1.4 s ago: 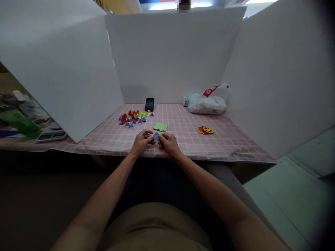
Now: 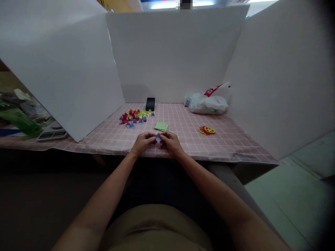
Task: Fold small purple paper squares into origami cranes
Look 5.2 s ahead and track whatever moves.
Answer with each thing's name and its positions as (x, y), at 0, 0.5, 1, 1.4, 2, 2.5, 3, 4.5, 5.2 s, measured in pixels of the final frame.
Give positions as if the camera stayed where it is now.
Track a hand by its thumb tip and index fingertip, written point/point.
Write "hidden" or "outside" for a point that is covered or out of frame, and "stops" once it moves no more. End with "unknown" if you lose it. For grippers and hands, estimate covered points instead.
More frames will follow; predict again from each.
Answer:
left hand: (157, 138)/(157, 137) (160, 139)/(158, 138) (162, 137)/(160, 136) (162, 138)/(160, 137) (161, 137)/(160, 135) (160, 136)/(160, 135) (162, 139)/(162, 137) (163, 139)/(163, 139) (164, 140)/(163, 140)
right hand: (159, 136)/(160, 137) (163, 137)/(164, 136) (163, 137)/(164, 136) (163, 138)/(163, 136) (163, 138)/(163, 135) (164, 141)/(163, 136) stops

